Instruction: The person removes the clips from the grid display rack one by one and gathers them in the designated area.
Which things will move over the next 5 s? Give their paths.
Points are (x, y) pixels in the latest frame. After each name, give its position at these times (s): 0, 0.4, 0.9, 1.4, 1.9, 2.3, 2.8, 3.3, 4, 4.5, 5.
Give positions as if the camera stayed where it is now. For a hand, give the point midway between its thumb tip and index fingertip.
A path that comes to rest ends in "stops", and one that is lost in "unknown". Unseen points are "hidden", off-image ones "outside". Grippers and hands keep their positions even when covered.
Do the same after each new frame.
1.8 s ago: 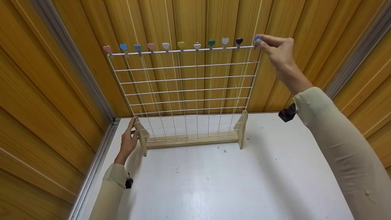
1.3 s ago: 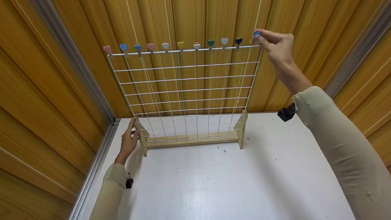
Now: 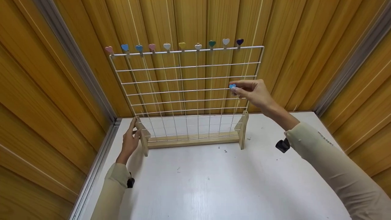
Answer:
light blue heart clip: (233, 88) (219, 109) (206, 129) (199, 149) (199, 158) stops
right hand: (235, 89) (222, 110) (208, 130) (201, 150) (201, 158) (202, 159) (203, 155) (211, 138) (229, 96) (240, 68) (247, 45)

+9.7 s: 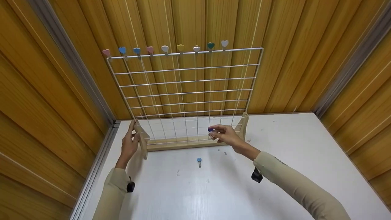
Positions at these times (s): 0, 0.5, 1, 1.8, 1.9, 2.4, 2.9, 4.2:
dark blue heart clip: (210, 131) (208, 143) (209, 154) (207, 159) stops
right hand: (213, 134) (211, 146) (212, 157) (210, 162) (210, 162) (211, 160) (216, 147) (235, 63)

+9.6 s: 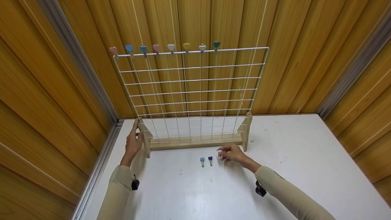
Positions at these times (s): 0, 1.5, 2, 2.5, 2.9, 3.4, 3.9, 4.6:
right hand: (222, 154) (221, 159) (227, 141) (229, 108) (226, 73) (224, 46) (217, 46) (217, 46)

